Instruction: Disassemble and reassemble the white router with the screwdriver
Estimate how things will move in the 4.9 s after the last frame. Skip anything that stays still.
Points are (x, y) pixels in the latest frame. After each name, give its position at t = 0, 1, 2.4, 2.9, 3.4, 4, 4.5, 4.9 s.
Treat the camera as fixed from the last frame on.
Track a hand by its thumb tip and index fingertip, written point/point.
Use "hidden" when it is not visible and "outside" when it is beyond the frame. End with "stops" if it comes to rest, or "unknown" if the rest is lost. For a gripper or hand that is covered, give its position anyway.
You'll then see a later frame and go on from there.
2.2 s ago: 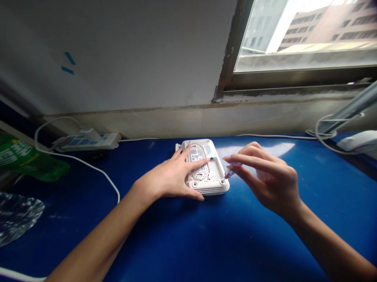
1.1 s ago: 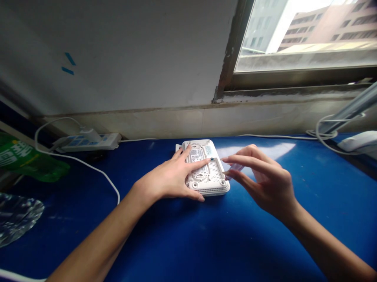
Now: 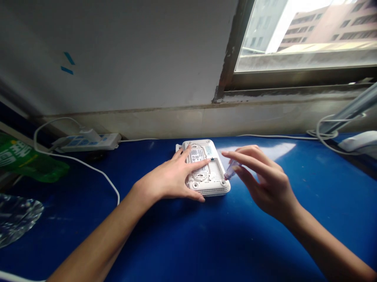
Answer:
right hand: (233, 167)/(223, 154) (226, 172)/(224, 156) (226, 172)/(221, 157) (228, 176)/(223, 152) (229, 173)/(219, 153) (229, 175)/(219, 158) (230, 172)/(228, 153) (231, 175)/(223, 161)

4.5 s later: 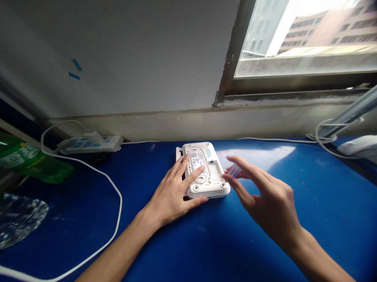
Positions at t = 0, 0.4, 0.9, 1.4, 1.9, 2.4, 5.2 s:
clear-handled screwdriver: (232, 172) (228, 175) (232, 175) (228, 174) (232, 175) (227, 180) hidden
right hand: (229, 175)/(227, 157) (230, 178)/(222, 164) (231, 176)/(228, 165) (231, 177)/(222, 163) (226, 175)/(226, 163) (242, 171)/(237, 182) (228, 179)/(227, 182)

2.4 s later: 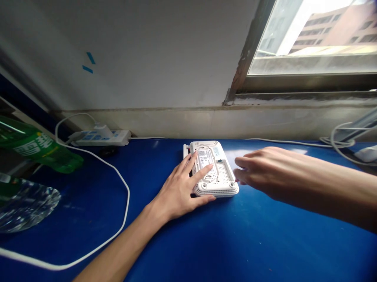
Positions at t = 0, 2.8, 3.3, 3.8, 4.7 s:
clear-handled screwdriver: (237, 179) hidden hidden hidden (244, 165)
right hand: (253, 171)/(248, 182) (237, 178)/(236, 182) (242, 182)/(238, 189) unknown

